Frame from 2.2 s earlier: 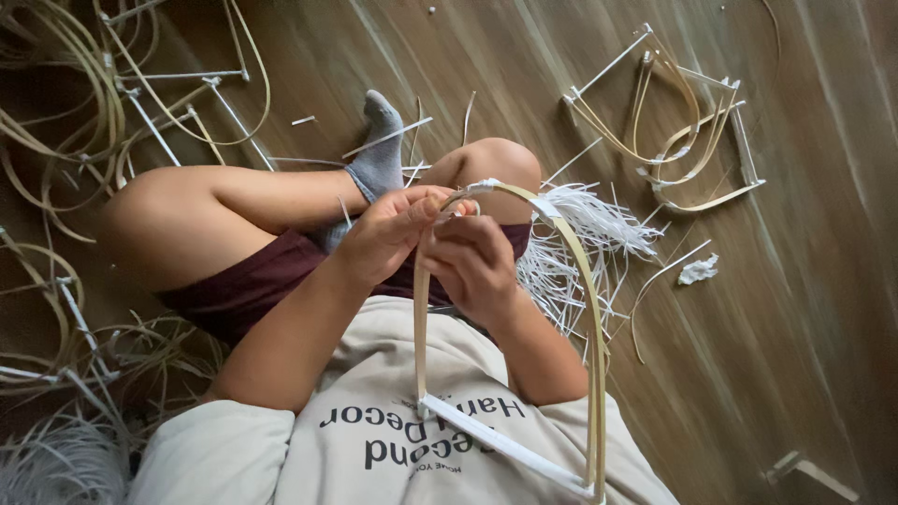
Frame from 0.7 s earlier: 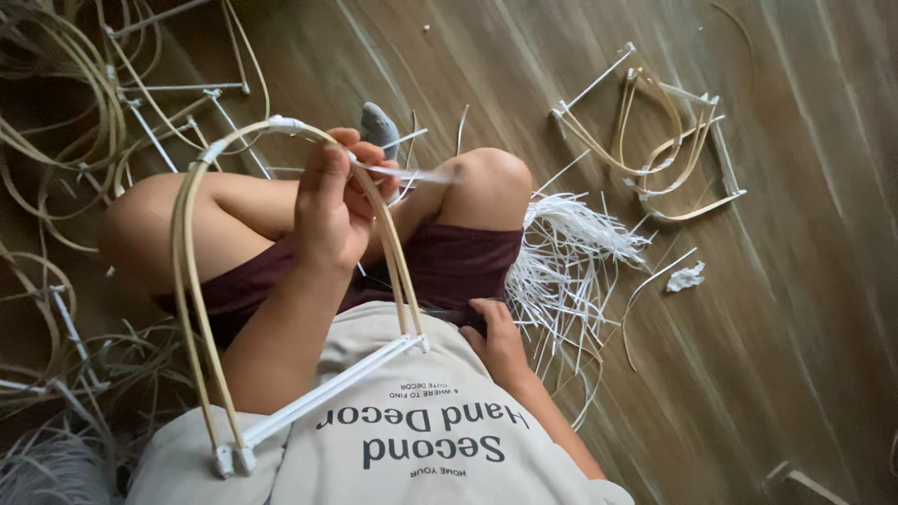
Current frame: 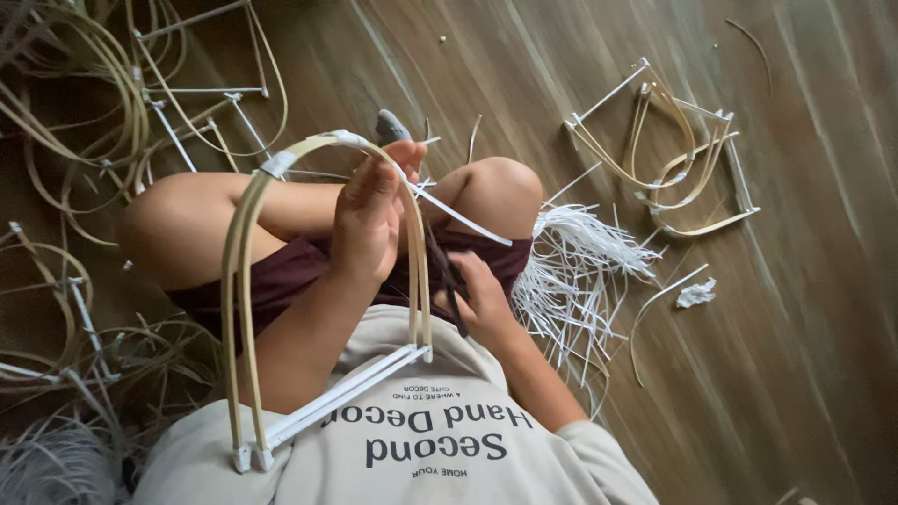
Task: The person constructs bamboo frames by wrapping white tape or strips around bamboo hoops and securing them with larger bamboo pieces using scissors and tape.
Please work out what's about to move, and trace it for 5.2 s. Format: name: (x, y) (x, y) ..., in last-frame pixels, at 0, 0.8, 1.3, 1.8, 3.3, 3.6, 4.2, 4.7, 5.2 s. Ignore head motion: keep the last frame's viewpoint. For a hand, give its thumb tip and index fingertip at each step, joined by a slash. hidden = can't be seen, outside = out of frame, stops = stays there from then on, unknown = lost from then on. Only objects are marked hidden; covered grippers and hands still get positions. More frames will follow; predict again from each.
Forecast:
taped bamboo arch frame: (326, 292) (309, 279) (588, 132) (682, 135) stops
pair of bamboo arches with white crossbars: hidden hidden hidden hidden (322, 144) (342, 76) (377, 116) (366, 113) (359, 105)
black scissors: (446, 278) (459, 294) (470, 305) stops
short white strip: (460, 217) (420, 225) (399, 230) stops
left hand: (384, 172)/(402, 147) (370, 164)/(375, 149) (296, 111)/(289, 97) (165, 153)/(128, 138) (347, 172)/(359, 126) (373, 177)/(389, 159) (375, 150)/(386, 152) (352, 129)/(371, 136) (350, 127)/(366, 137)
right hand: (438, 297)/(444, 263) (464, 308)/(472, 288) (583, 206)/(572, 211) (541, 218)/(551, 206) (380, 229)/(371, 219) (380, 191)/(377, 180) (387, 94)/(376, 70) (380, 86)/(373, 62) (367, 79)/(364, 55)

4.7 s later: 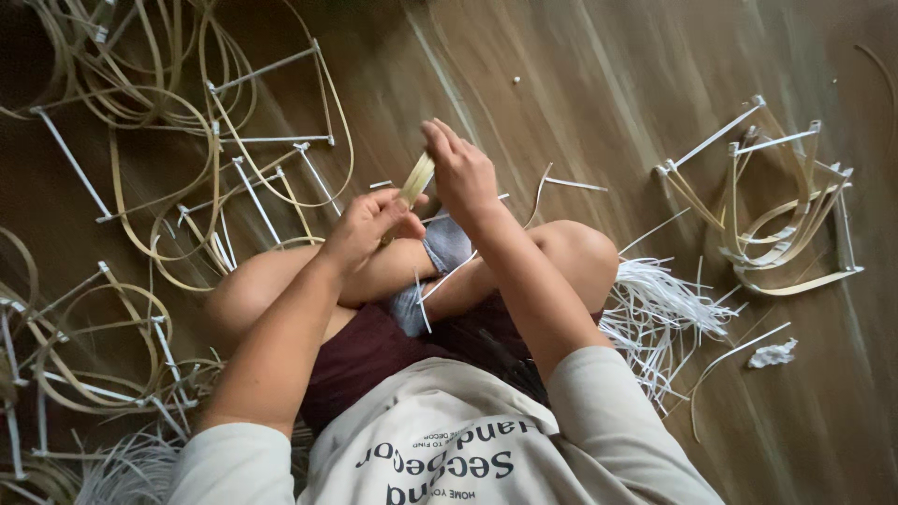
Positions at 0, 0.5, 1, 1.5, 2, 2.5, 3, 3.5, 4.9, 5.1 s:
pair of bamboo arches with white crossbars: (418, 178) (412, 169) (460, 183) (552, 184) (435, 162) (424, 188) (417, 186) (426, 175) (658, 339) (659, 342)
left hand: (402, 198)/(420, 201) (401, 192)/(417, 198) (426, 200)/(434, 227) (467, 220)/(487, 225) (414, 197)/(425, 173) (405, 199)/(432, 203) (408, 207)/(429, 201) (406, 191)/(420, 211) (628, 340)/(646, 318) (632, 343)/(648, 322)
right hand: (435, 149)/(428, 129) (422, 143)/(421, 122) (491, 150)/(485, 130) (656, 186)/(667, 164) (431, 241)/(423, 211) (444, 166)/(432, 125) (430, 159)/(426, 140) (447, 156)/(442, 143) (675, 323)/(670, 305) (587, 328)/(593, 326)

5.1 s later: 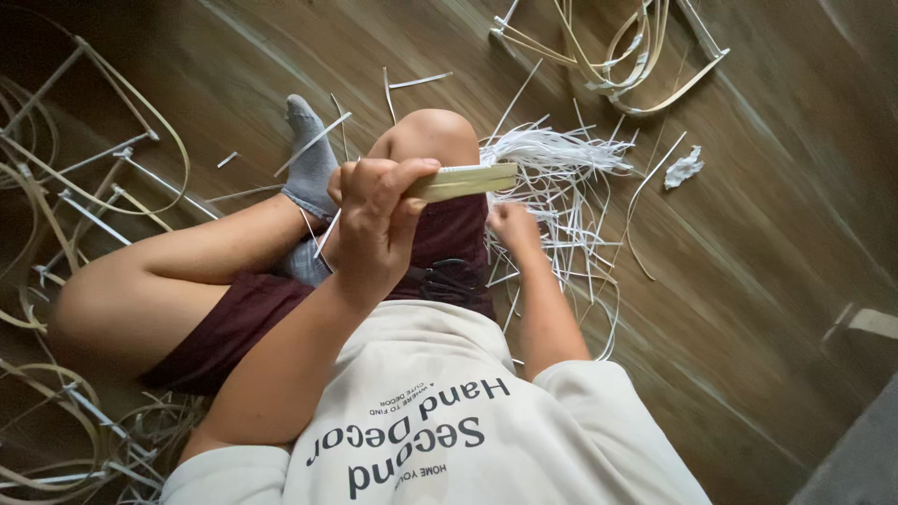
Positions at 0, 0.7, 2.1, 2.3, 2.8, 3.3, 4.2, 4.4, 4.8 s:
pair of bamboo arches with white crossbars: (452, 181) (450, 177) (427, 177) (424, 180) (408, 177) (407, 175) (398, 166) (397, 164) (420, 181)
long white wrapping strip: hidden hidden (429, 235) (430, 235) (421, 212) (420, 164) (414, 196) (409, 192) (413, 154)
left hand: (425, 195)/(432, 166) (428, 194)/(434, 164) (404, 191)/(411, 159) (404, 193)/(408, 161) (391, 189)/(390, 154) (387, 192)/(388, 151) (382, 179)/(384, 149) (384, 173)/(385, 147) (411, 186)/(410, 161)
right hand: (488, 214)/(494, 209) (502, 332)/(501, 328) (431, 209)/(405, 222) (443, 202)/(427, 206) (427, 197)/(425, 187) (420, 195)/(419, 188) (414, 210)/(406, 201) (417, 237)/(408, 232) (412, 116)/(407, 104)

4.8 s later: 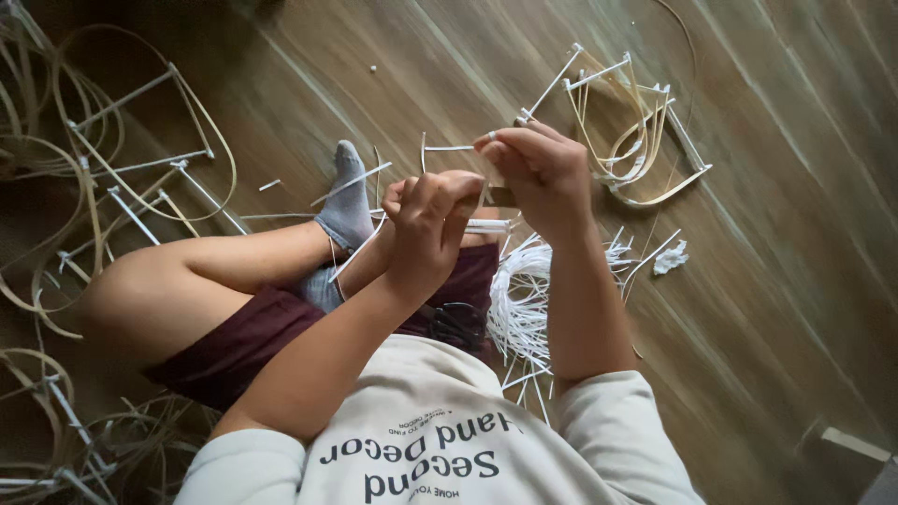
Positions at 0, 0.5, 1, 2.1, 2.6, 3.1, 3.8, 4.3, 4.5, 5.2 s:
pair of bamboo arches with white crossbars: (484, 199) (477, 205) (478, 183) (479, 201) (473, 187) (475, 203) (464, 179) (474, 193) (476, 201) (473, 185)
long white wrapping strip: (484, 175) (477, 186) (470, 183) (489, 152) (481, 166) (475, 196) (580, 146) (470, 201) (513, 196) (553, 140)
left hand: (475, 202)/(478, 181) (468, 203)/(474, 175) (464, 188)/(472, 164) (470, 210)/(476, 183) (458, 193)/(461, 165) (466, 208)/(472, 182) (455, 189)/(459, 166) (464, 198)/(467, 173) (471, 210)/(473, 178) (461, 196)/(473, 171)
right hand: (491, 145)/(488, 136) (474, 153)/(471, 155) (466, 225)/(479, 184) (549, 144)/(516, 153) (453, 217)/(444, 203) (498, 176)/(493, 181) (585, 210)/(543, 210) (477, 233)/(465, 219) (511, 215)/(496, 201) (607, 210)/(582, 203)

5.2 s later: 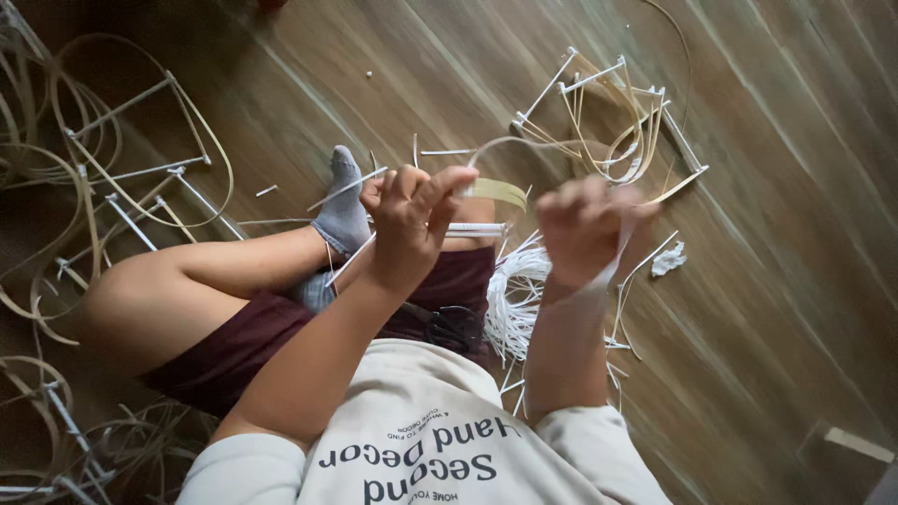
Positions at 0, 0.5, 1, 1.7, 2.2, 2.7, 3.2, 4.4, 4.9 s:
pair of bamboo arches with white crossbars: (474, 191) (480, 194) (480, 223) (486, 202) (490, 201) (485, 218) (482, 194) (493, 203) (474, 240)
long white wrapping strip: (554, 147) (471, 200) (492, 230) (482, 202) (484, 212) (493, 212) (529, 167) (494, 228) (499, 193)
left hand: (463, 202)/(474, 177) (466, 205)/(475, 178) (467, 231)/(462, 208) (464, 204)/(478, 182) (466, 210)/(481, 189) (474, 219)/(490, 195) (471, 204)/(480, 175) (485, 213)/(494, 185) (462, 235)/(468, 213)
right hand: (608, 217)/(583, 210) (482, 228)/(471, 221) (455, 168)/(449, 174) (457, 223)/(449, 195) (474, 244)/(462, 227) (517, 174)/(501, 177) (561, 249)/(540, 202) (497, 249)/(481, 239) (480, 235)/(490, 204)

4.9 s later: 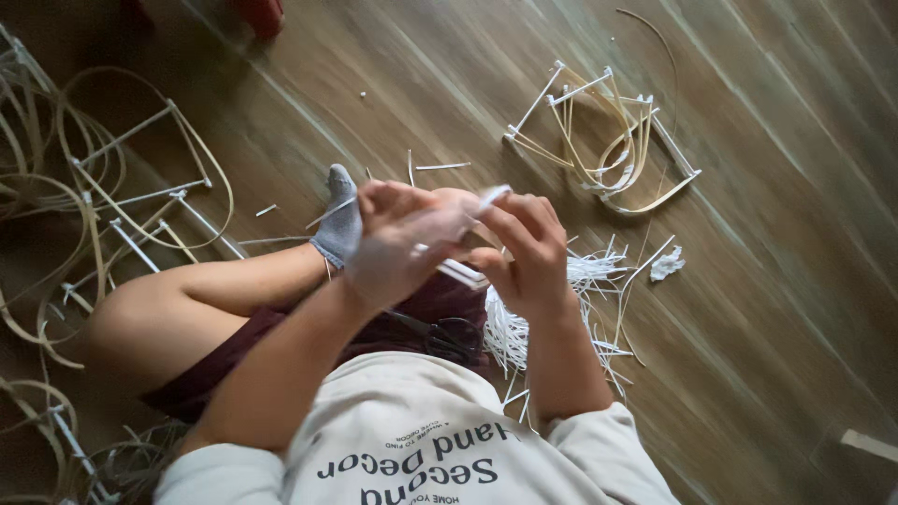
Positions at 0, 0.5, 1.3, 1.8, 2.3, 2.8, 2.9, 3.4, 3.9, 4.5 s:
pair of bamboo arches with white crossbars: (466, 245) (375, 319) (370, 283) stops
long white wrapping strip: (488, 199) (478, 273) (523, 310) (520, 328) (519, 323) (519, 326) (517, 325) (520, 335) stops
left hand: (455, 242)/(459, 220) (429, 317)/(434, 294) (455, 330)/(453, 242) (459, 333)/(460, 246) (462, 330)/(464, 249) (465, 334)/(467, 252) (465, 333)/(467, 252) (462, 336)/(465, 255) stops
right hand: (471, 240)/(479, 210) (510, 243)/(506, 231) (460, 286)/(465, 273) (460, 299)/(464, 289) (467, 294)/(463, 300) (467, 301)/(462, 308) (466, 302)/(461, 310) (464, 313)/(460, 314) (467, 311)/(465, 314) (466, 313)/(468, 315)

